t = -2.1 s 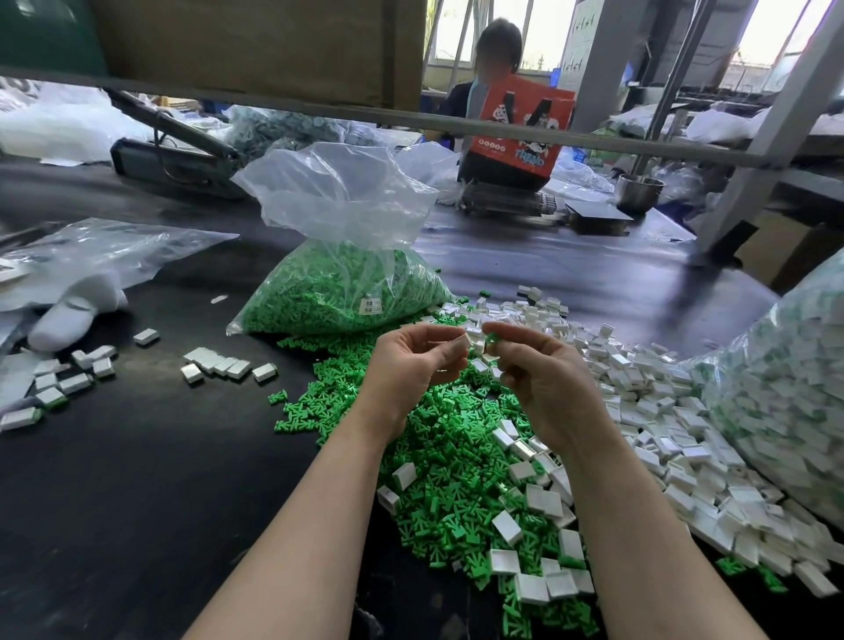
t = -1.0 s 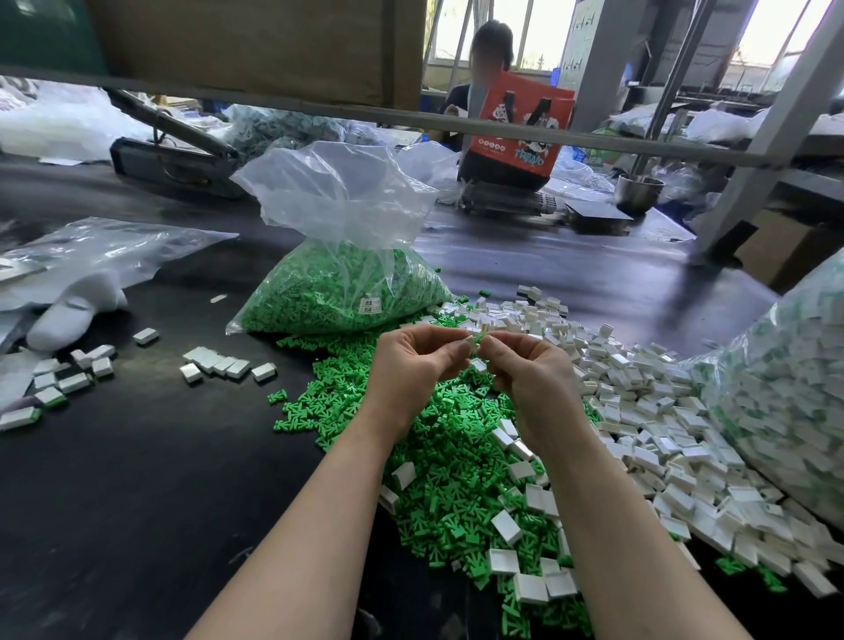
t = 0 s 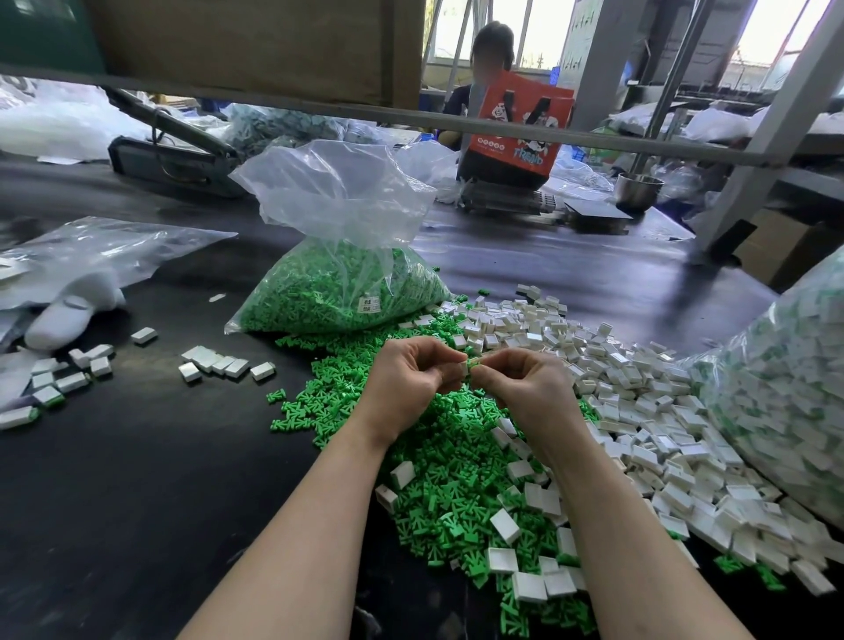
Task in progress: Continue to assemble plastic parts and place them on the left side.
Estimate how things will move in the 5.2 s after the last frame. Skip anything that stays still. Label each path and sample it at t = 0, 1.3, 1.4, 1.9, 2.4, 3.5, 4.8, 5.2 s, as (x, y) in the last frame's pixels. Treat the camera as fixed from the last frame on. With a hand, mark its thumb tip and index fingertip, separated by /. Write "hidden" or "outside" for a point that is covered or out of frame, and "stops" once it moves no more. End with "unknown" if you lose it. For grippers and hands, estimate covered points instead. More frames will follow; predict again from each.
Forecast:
white plastic housing: (464, 366) (475, 362) (475, 361) (473, 349) (474, 361) hidden hidden hidden
green plastic clip: (472, 363) (482, 360) (482, 360) (479, 350) (476, 362) (471, 337) hidden hidden
left hand: (461, 370)/(468, 363) (472, 366)/(484, 352) (473, 367)/(482, 350) (470, 353)/(475, 367) (470, 355)/(468, 383) (467, 334)/(481, 338) (480, 349)/(489, 347) (478, 352)/(489, 353)
right hand: (469, 371)/(472, 372) (486, 355)/(458, 371) (483, 353)/(456, 375) (481, 348)/(485, 372) (477, 360)/(484, 392) (506, 323)/(472, 378) (480, 338)/(444, 351) (475, 344)/(448, 351)

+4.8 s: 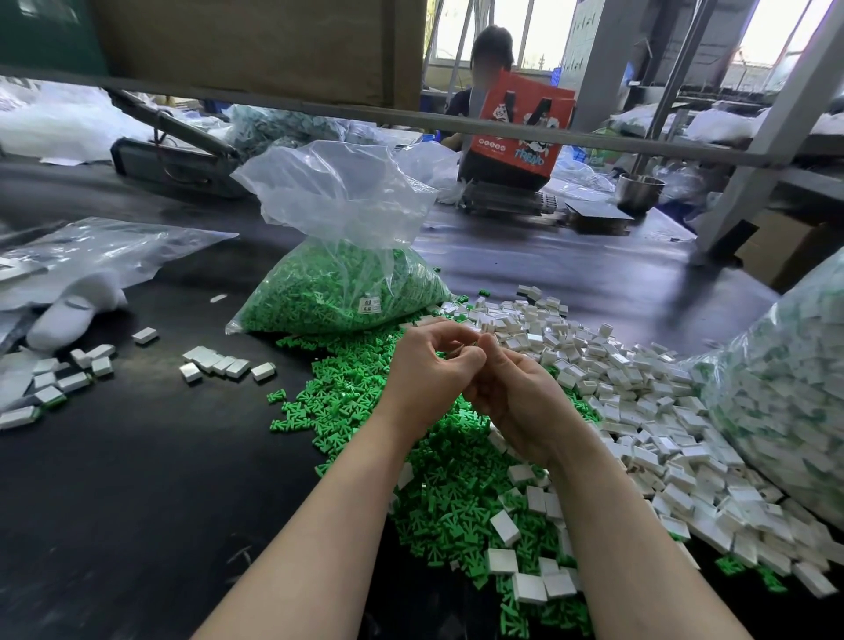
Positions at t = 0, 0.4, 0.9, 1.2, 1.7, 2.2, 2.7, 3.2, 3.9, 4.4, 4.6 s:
green plastic clip: hidden hidden hidden hidden hidden hidden hidden (472, 371) (481, 358) (489, 340) (489, 339)
left hand: (481, 350)/(489, 348) (478, 353)/(489, 354) (475, 355)/(488, 348) (468, 349)/(487, 349) (325, 322)/(323, 321) (258, 353)/(256, 335) (440, 350)/(444, 352) (469, 356)/(469, 357) (460, 352)/(448, 346) (466, 348)/(463, 343) (473, 352)/(473, 349)
right hand: (480, 339)/(444, 352) (475, 345)/(448, 352) (475, 347)/(452, 354) (485, 332)/(448, 368) (507, 341)/(489, 356) (521, 371)/(525, 374) (498, 372)/(496, 359) (469, 377)/(472, 352) (481, 365)/(484, 358) (494, 341)/(490, 339) (493, 339)/(492, 342)

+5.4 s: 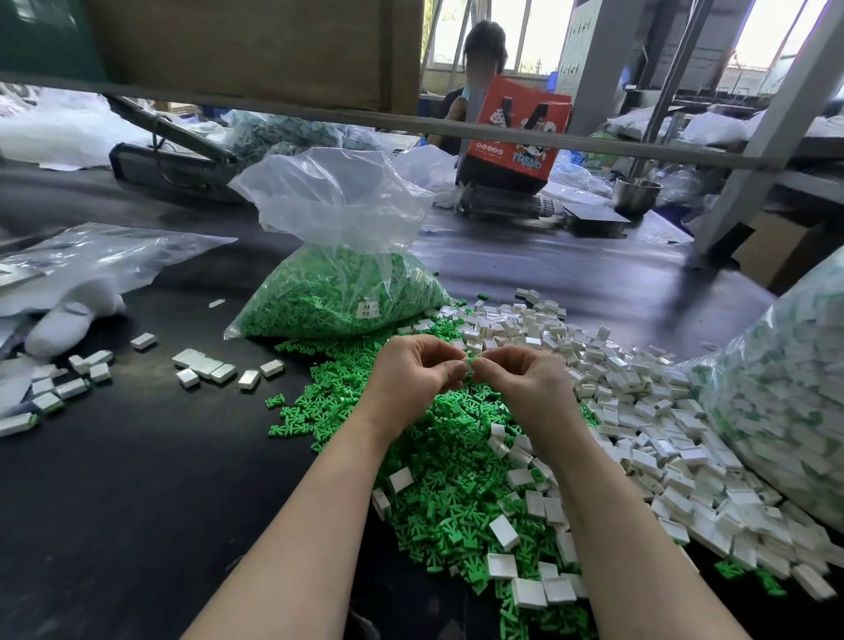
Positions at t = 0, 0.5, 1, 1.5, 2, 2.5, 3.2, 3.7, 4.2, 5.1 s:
white plastic housing: (464, 362) (461, 382) (460, 376) (472, 358) (475, 361) (478, 357) hidden hidden hidden hidden
green plastic clip: (470, 360) (466, 382) (466, 375) (479, 357) (482, 360) (483, 355) hidden hidden hidden hidden
left hand: (463, 366)/(465, 362) (456, 386)/(462, 374) (456, 380)/(464, 372) (472, 365)/(472, 355) (476, 367)/(480, 357) (477, 363)/(478, 355) (473, 360)/(476, 360) (481, 363)/(483, 363) (479, 367)/(485, 364) (436, 337)/(437, 337)
right hand: (472, 362)/(474, 363) (464, 385)/(467, 385) (462, 380)/(465, 377) (501, 327)/(462, 375) (489, 340)/(453, 386) (492, 338)/(451, 384) (482, 345)/(443, 362) (479, 347)/(445, 364) (480, 346)/(450, 366) (490, 338)/(458, 373)

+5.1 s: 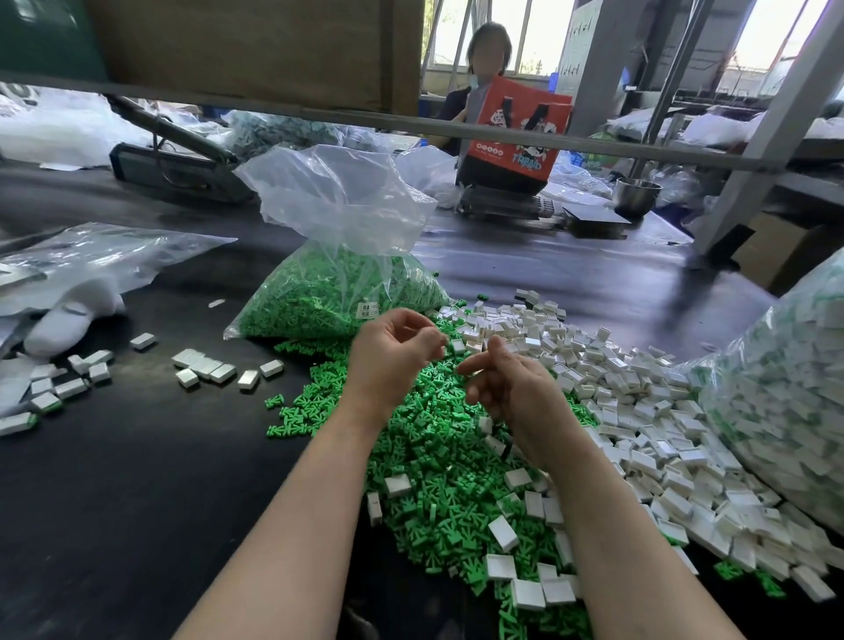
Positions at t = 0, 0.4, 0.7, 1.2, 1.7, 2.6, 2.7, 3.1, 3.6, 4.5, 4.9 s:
white plastic housing: hidden hidden hidden hidden hidden (466, 356) (465, 357) (458, 339) (469, 340) (476, 346) (474, 351)
green plastic clip: hidden hidden hidden hidden (473, 352) (472, 355) (471, 355) (496, 339) (488, 341) (483, 343) (479, 351)
left hand: (436, 337)/(437, 338) (286, 354)/(283, 351) (260, 364)/(269, 349) (434, 354)/(435, 358) (478, 363)/(478, 350) (476, 362)/(475, 352) (477, 364)/(476, 351) (458, 342)/(458, 323) (460, 344)/(458, 332) (478, 353)/(472, 345) (475, 358)/(471, 348)
right hand: (489, 339)/(457, 374) (505, 346)/(490, 356) (514, 361)/(511, 363) (477, 380)/(466, 364) (469, 367)/(492, 341) (474, 362)/(471, 342) (474, 363)/(471, 345) (499, 346)/(504, 332) (494, 343)/(496, 341) (489, 345)/(492, 343) (482, 352)/(486, 348)

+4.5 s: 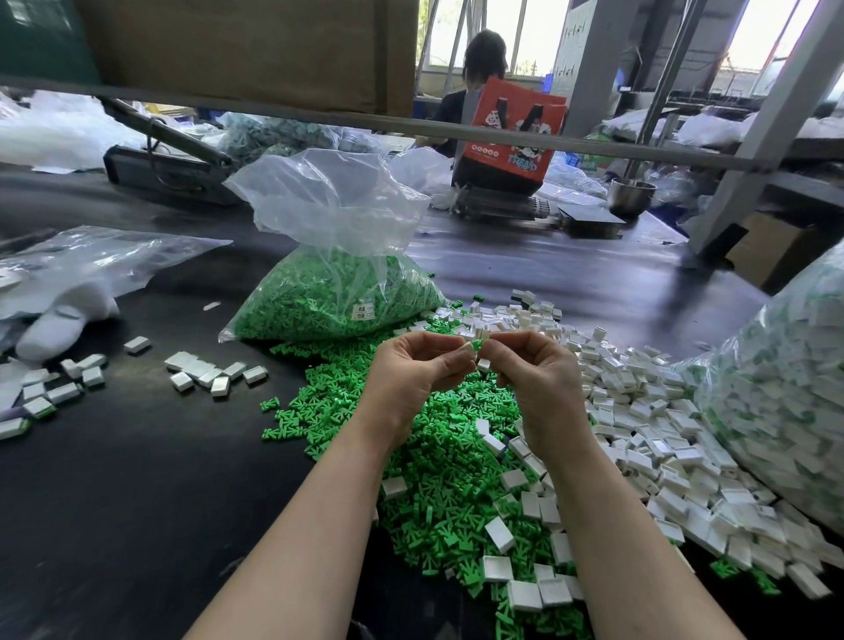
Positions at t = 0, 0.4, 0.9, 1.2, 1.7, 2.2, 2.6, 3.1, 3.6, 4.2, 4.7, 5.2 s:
white plastic housing: (471, 347) (469, 352) (461, 371) (462, 381) (463, 370) (469, 359) (473, 352) hidden hidden hidden hidden hidden
green plastic clip: (477, 344) (474, 352) (466, 372) (466, 382) (468, 371) (474, 357) (480, 350) (474, 357) hidden hidden hidden hidden
left hand: (473, 354)/(466, 346) (470, 359)/(466, 349) (463, 376)/(460, 365) (465, 384)/(465, 374) (462, 375)/(463, 364) (465, 367)/(475, 353) (473, 361)/(479, 348) (471, 359)/(477, 358) (473, 362)/(478, 360) (476, 365)/(483, 362) (471, 360)/(479, 362) (301, 350)/(299, 353)
right hand: (483, 346)/(486, 344) (477, 353)/(481, 349) (466, 373)/(471, 376) (462, 384)/(471, 387) (468, 377)/(466, 374) (470, 374)/(477, 379) (490, 333)/(455, 375) (478, 343)/(446, 372) (475, 346)/(447, 368) (473, 356)/(454, 372) (485, 341)/(450, 373) (496, 347)/(479, 362)

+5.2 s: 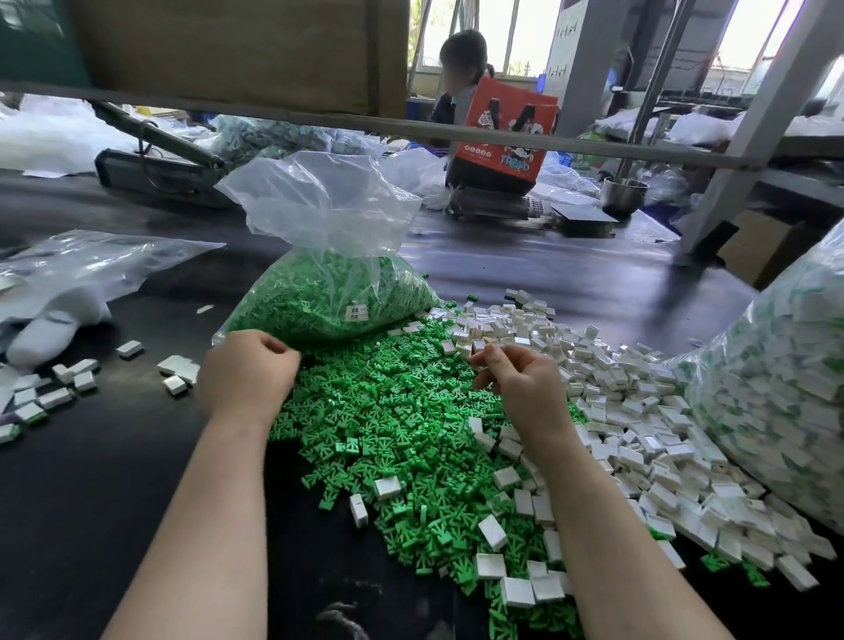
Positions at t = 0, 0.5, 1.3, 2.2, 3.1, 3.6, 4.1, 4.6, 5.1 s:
green plastic clip: hidden hidden hidden hidden hidden hidden hidden (478, 363) (478, 345)
left hand: (295, 352)/(293, 355) (334, 337)/(335, 338) (452, 377)/(453, 380) (454, 381)/(456, 383) (474, 372)/(474, 356) (461, 368)/(466, 350) (462, 371)/(470, 354) (472, 361)/(466, 359) (471, 360)/(455, 362)
right hand: (489, 346)/(473, 361) (491, 377)/(486, 375) (517, 384)/(517, 382) (535, 385)/(537, 380) (474, 362)/(477, 357) (456, 392)/(460, 389) (461, 393)/(464, 387) (486, 369)/(478, 365) (483, 350)/(482, 339)

